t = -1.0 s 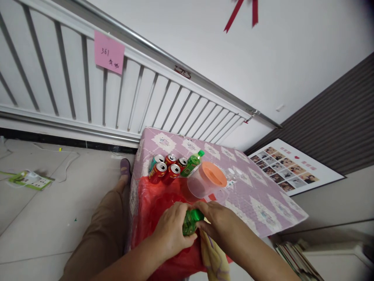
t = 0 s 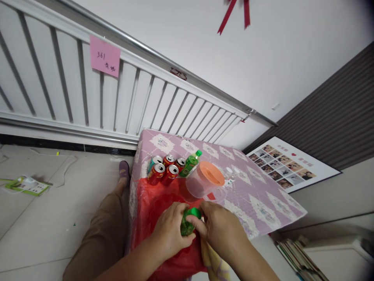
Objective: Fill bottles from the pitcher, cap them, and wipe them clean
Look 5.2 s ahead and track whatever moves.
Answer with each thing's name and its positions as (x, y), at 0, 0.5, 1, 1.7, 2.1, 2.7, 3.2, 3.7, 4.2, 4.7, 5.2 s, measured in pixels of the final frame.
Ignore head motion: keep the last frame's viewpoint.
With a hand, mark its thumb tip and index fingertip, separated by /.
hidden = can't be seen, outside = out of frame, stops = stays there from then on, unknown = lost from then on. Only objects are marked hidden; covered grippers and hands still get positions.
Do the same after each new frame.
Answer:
green plastic bottle: (187, 223) (186, 224) (183, 225) (178, 227) (177, 228) stops
green bottle cap: (195, 213) (194, 214) (193, 216) (180, 215) (177, 216) (177, 216) (180, 214) (178, 214) (180, 214) (177, 213) (177, 214)
yellow cloth: (214, 260) (214, 260) (214, 260) (214, 260) (215, 240) (225, 251) (196, 235) (201, 230) (194, 234) (198, 227) (200, 229)
left hand: (189, 231)/(189, 210) (188, 230)/(189, 210) (185, 229)/(187, 209) (183, 229)/(183, 211) (181, 230)/(179, 209) (182, 233)/(179, 209) (186, 234)/(184, 210) (181, 232)/(179, 206) (179, 233)/(182, 209) (171, 229)/(178, 207) (175, 229)/(178, 208)
right hand: (191, 215)/(199, 216) (191, 219)/(195, 211) (190, 221)/(194, 209) (200, 223)/(200, 214) (203, 240)/(207, 223) (225, 246)/(227, 226) (193, 238)/(198, 213) (195, 243)/(201, 212) (190, 236)/(192, 213) (194, 228)/(196, 205) (196, 234)/(197, 208)

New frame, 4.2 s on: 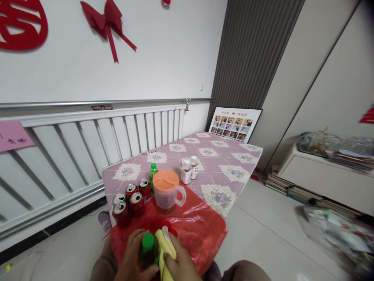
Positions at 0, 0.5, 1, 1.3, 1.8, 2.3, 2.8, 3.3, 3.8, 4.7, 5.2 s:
green plastic bottle: (148, 254) (145, 255) (147, 256) (146, 256) (147, 255) (148, 251) (147, 251) (146, 252) (153, 243) (149, 240) (148, 238)
green bottle cap: (148, 241) (145, 242) (146, 243) (146, 243) (147, 243) (149, 239) (149, 234) (151, 234) (160, 232) (157, 228) (155, 227)
yellow cloth: (166, 251) (160, 245) (163, 245) (161, 242) (164, 243) (165, 249) (162, 256) (167, 264) (168, 241) (159, 274) (160, 259)
left hand: (153, 262)/(148, 235) (144, 264)/(144, 236) (149, 260)/(145, 236) (150, 259)/(145, 234) (147, 264)/(144, 237) (146, 265)/(146, 235) (149, 265)/(149, 231) (141, 264)/(155, 229) (149, 266)/(156, 220) (147, 255)/(151, 218) (145, 253)/(150, 224)
right hand: (167, 254)/(163, 229) (162, 246)/(159, 220) (166, 250)/(160, 223) (161, 242)/(160, 219) (164, 245)/(161, 221) (164, 245)/(163, 226) (161, 244)/(165, 220) (163, 253)/(168, 230) (159, 238)/(171, 217) (156, 249)/(158, 229) (156, 239)/(161, 220)

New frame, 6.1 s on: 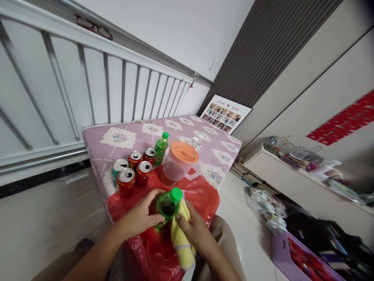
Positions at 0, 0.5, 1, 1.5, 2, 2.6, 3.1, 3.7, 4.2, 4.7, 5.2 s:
yellow cloth: (183, 234) (190, 218) (181, 232) (184, 222) (187, 221) (181, 232) (186, 219) (181, 230) (182, 221) (184, 221) (179, 231)
right hand: (177, 213)/(175, 197) (187, 204)/(191, 185) (178, 212)/(177, 196) (182, 206)/(181, 188) (183, 205)/(184, 186) (176, 212)/(173, 196) (183, 201)/(182, 186) (176, 209)/(175, 194) (178, 204)/(176, 188) (180, 204)/(180, 188) (175, 208)/(170, 193)

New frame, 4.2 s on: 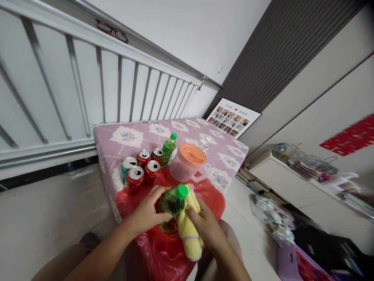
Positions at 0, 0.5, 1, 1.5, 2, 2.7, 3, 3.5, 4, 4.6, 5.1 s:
yellow cloth: (189, 222) (192, 222) (185, 232) (195, 218) (187, 231) (187, 229) (186, 237) (187, 230) (197, 220) (190, 204) (190, 227)
left hand: (168, 214)/(172, 190) (166, 213)/(169, 191) (165, 214)/(170, 192) (170, 217)/(173, 192) (167, 218)/(171, 191) (164, 218)/(170, 192) (164, 218)/(171, 192) (162, 216)/(171, 191) (170, 221)/(174, 193) stops
right hand: (185, 205)/(183, 189) (188, 205)/(187, 189) (182, 209)/(177, 194) (192, 203)/(193, 184) (184, 208)/(181, 193) (184, 209)/(182, 193) (182, 214)/(180, 197) (183, 210)/(181, 195) (195, 206)/(197, 185) (187, 193)/(180, 175) (191, 222)/(192, 197)

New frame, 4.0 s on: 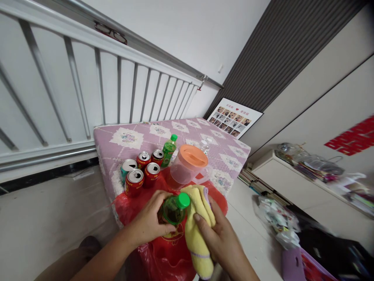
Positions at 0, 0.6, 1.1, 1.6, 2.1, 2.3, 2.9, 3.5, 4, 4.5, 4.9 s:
green bottle cap: (183, 201) (183, 202) (182, 201) (181, 200) (183, 201) (183, 203) (182, 203) (172, 198) (168, 202) (163, 203) (167, 205)
yellow cloth: (199, 226) (191, 209) (191, 234) (193, 230) (194, 226) (191, 219) (190, 229) (186, 236) (196, 221) (185, 215) (184, 222)
left hand: (170, 226)/(175, 197) (171, 226)/(176, 198) (170, 224)/(174, 196) (177, 228)/(175, 197) (170, 225)/(175, 196) (171, 227)/(176, 197) (167, 226)/(175, 195) (166, 227)/(166, 196) (180, 221)/(165, 198) (177, 221)/(159, 200) (183, 222)/(165, 200)
right hand: (196, 211)/(199, 189) (189, 198)/(181, 178) (192, 228)/(193, 202) unknown

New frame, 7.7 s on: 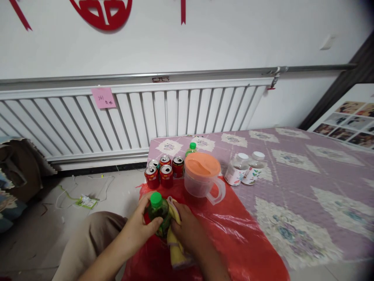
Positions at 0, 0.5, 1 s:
yellow cloth: (177, 236) (174, 223) (178, 237)
right hand: (174, 220)/(170, 199) (176, 214)/(176, 192) (174, 221)/(168, 201)

